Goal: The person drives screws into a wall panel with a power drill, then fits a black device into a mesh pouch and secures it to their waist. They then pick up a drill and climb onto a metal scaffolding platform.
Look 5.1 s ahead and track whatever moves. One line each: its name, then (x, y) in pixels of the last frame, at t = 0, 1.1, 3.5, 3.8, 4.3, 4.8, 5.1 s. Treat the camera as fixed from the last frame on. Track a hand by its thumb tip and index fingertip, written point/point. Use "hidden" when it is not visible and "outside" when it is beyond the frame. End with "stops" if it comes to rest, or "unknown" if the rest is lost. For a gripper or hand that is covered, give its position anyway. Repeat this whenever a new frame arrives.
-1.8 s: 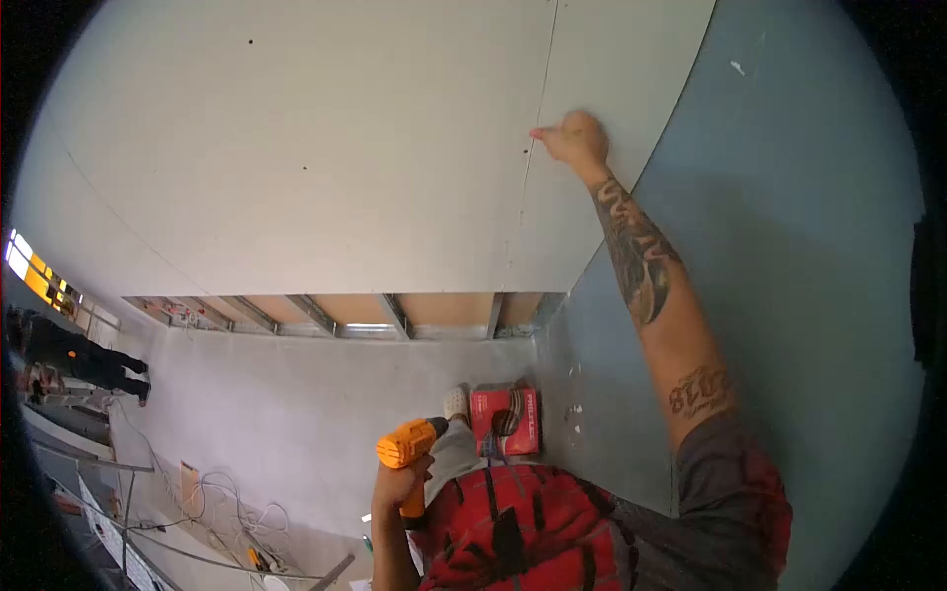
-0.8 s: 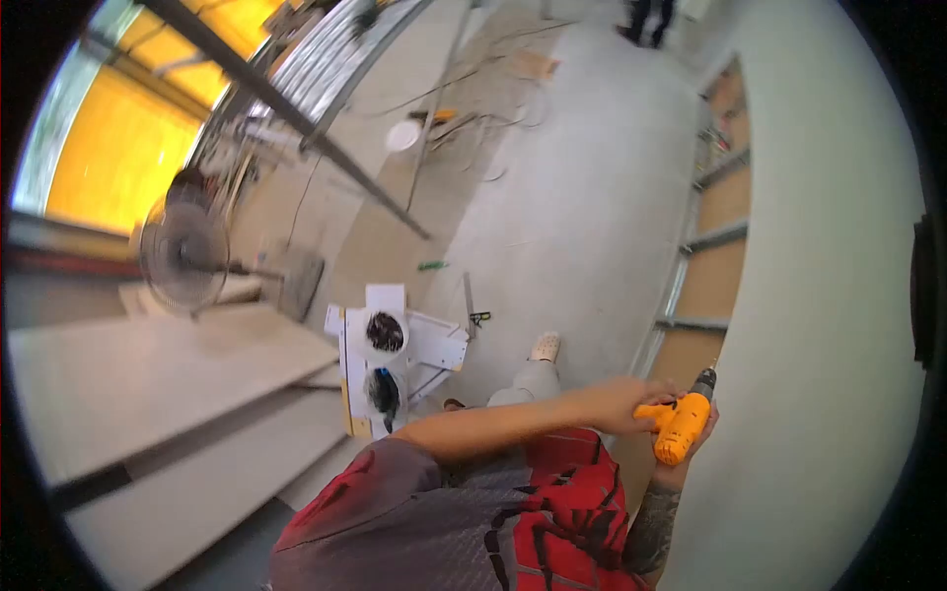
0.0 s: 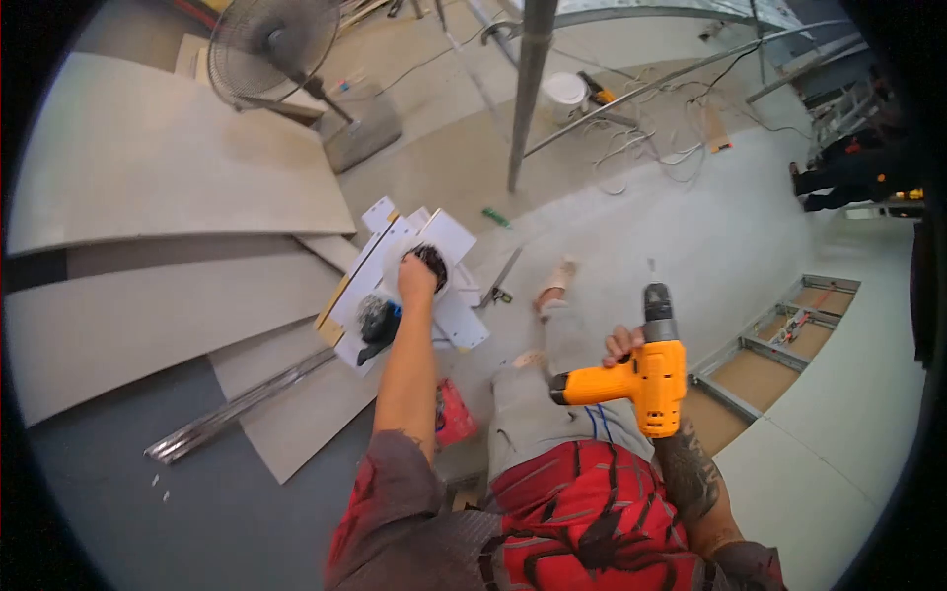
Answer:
orange cordless drill: (657, 378) (708, 326) outside outside outside outside outside
left hand: (423, 267)/(413, 261) (423, 288)/(420, 284) outside outside outside outside outside
right hand: (657, 346)/(642, 345) (715, 301)/(684, 253) outside outside outside outside outside

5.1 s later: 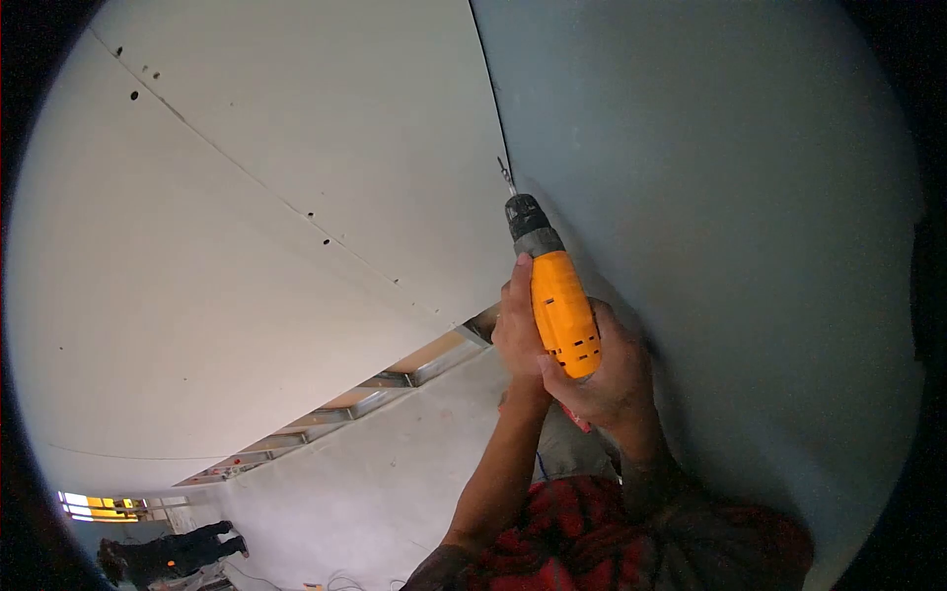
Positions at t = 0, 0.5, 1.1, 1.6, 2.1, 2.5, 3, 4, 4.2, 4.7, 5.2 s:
orange cordless drill: (559, 298) (563, 291) (558, 270) (555, 263) (553, 263) (550, 269) (543, 268) (525, 413) (529, 401) (550, 338) (551, 332)
black drywall screw: (502, 165) (502, 163) (496, 153) (495, 149) (495, 148) (494, 151) (495, 148) (495, 148) (495, 148) hidden hidden
black drywall screw: hidden hidden hidden hidden hidden hidden hidden (523, 328) (520, 320) (520, 266) (519, 258)
left hand: (560, 296)/(513, 262) (566, 286)/(516, 254) (563, 261)/(510, 233) (563, 256)/(506, 231) (554, 263)/(510, 231) (524, 247)/(526, 229) (502, 236)/(523, 231) (529, 410)/(509, 386) (534, 398)/(510, 374) (544, 342)/(533, 317) (545, 337)/(534, 312)
right hand: (542, 365)/(573, 307) (549, 350)/(576, 302) (540, 320)/(575, 282) (538, 311)/(577, 268) (582, 374)/(595, 345) (577, 405)/(574, 405) (574, 384)/(568, 382) (528, 319)/(517, 326) (529, 313)/(514, 321) (540, 368)/(552, 347) (544, 358)/(553, 339)

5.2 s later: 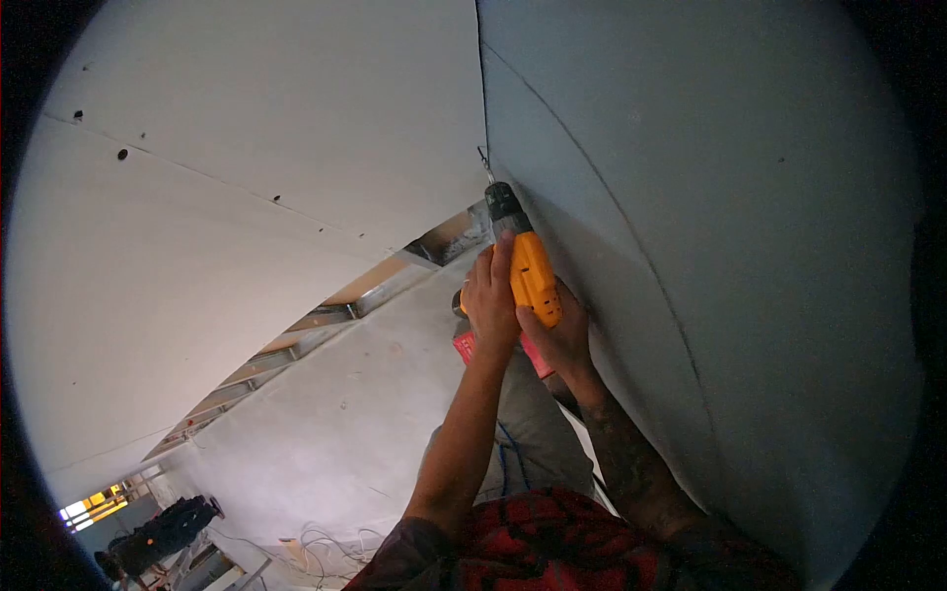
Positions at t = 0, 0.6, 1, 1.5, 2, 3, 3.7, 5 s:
orange cordless drill: (528, 266) (531, 263) (528, 259) (502, 306) (449, 408) (505, 311) (518, 277) (517, 273)
black drywall screw: hidden hidden hidden hidden hidden (485, 222) (488, 201) (489, 199)
left hand: (517, 271)/(502, 235) (527, 261)/(498, 228) (527, 260)/(493, 227) (472, 286)/(478, 271) (432, 390)/(437, 379) (496, 307)/(488, 283) (515, 282)/(499, 253) (517, 271)/(496, 251)
right hand: (518, 310)/(530, 278) (515, 302)/(534, 272) (513, 296)/(533, 267) (551, 315)/(545, 305) (497, 296)/(488, 301) (514, 263)/(507, 266) (509, 304)/(525, 284) (506, 296)/(526, 272)

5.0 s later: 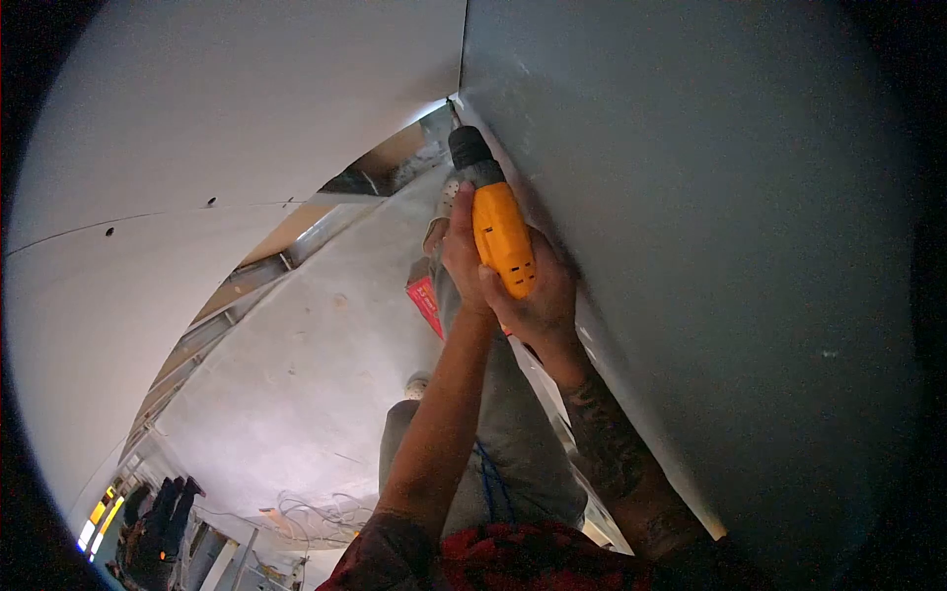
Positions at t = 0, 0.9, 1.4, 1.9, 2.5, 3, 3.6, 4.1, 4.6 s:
orange cordless drill: (499, 226) (503, 223) (382, 397) (378, 466) outside hidden hidden hidden hidden
left hand: (497, 221)/(462, 189) (509, 220)/(464, 189) (405, 384)/(345, 369) (323, 449)/(369, 426) outside unknown
right hand: (482, 271)/(513, 227) (492, 276)/(530, 233) (465, 297)/(457, 290) (397, 284)/(387, 282) unknown

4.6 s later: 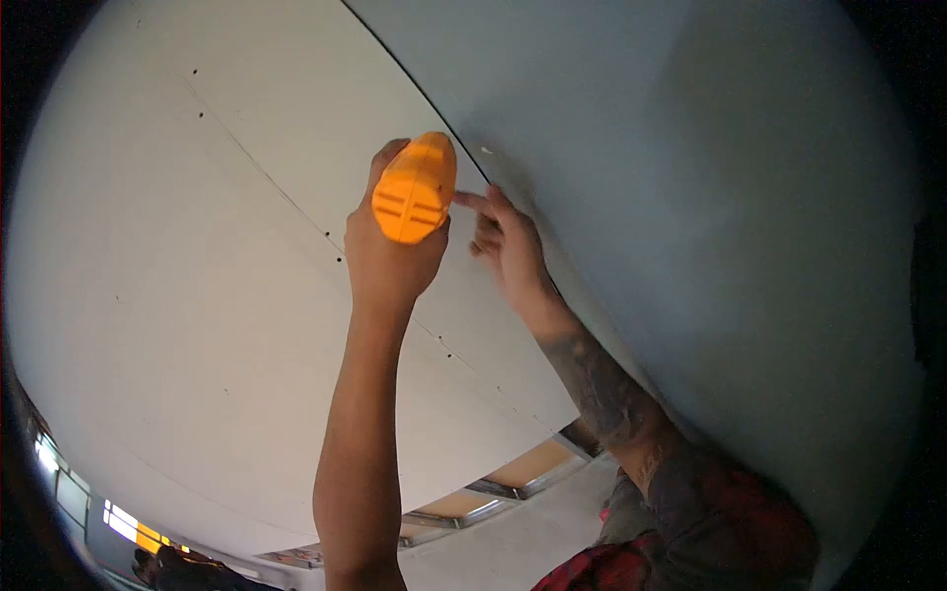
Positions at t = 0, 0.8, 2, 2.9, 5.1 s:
orange cordless drill: (414, 189) (462, 169) (452, 167) (449, 168) hidden
right hand: (485, 191)/(459, 195) (432, 203)/(454, 173) (425, 208)/(445, 177) (418, 213)/(450, 177) unknown

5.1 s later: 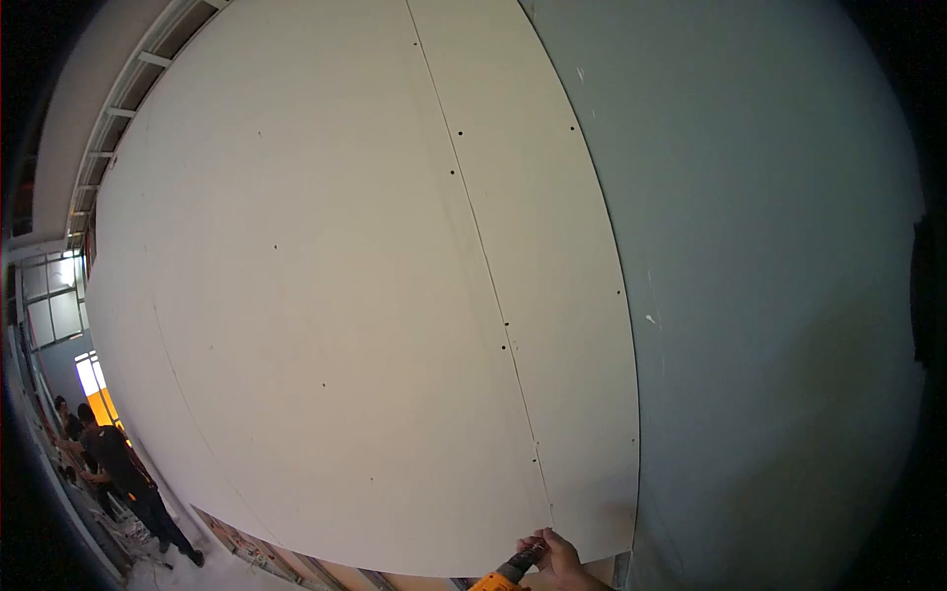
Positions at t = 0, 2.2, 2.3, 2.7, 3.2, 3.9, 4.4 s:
orange cordless drill: hidden hidden (354, 541) (214, 397) (655, 51) outside outside
black drywall screw: hidden hidden (393, 446) (513, 102) (714, 75) (710, 66) (708, 60)

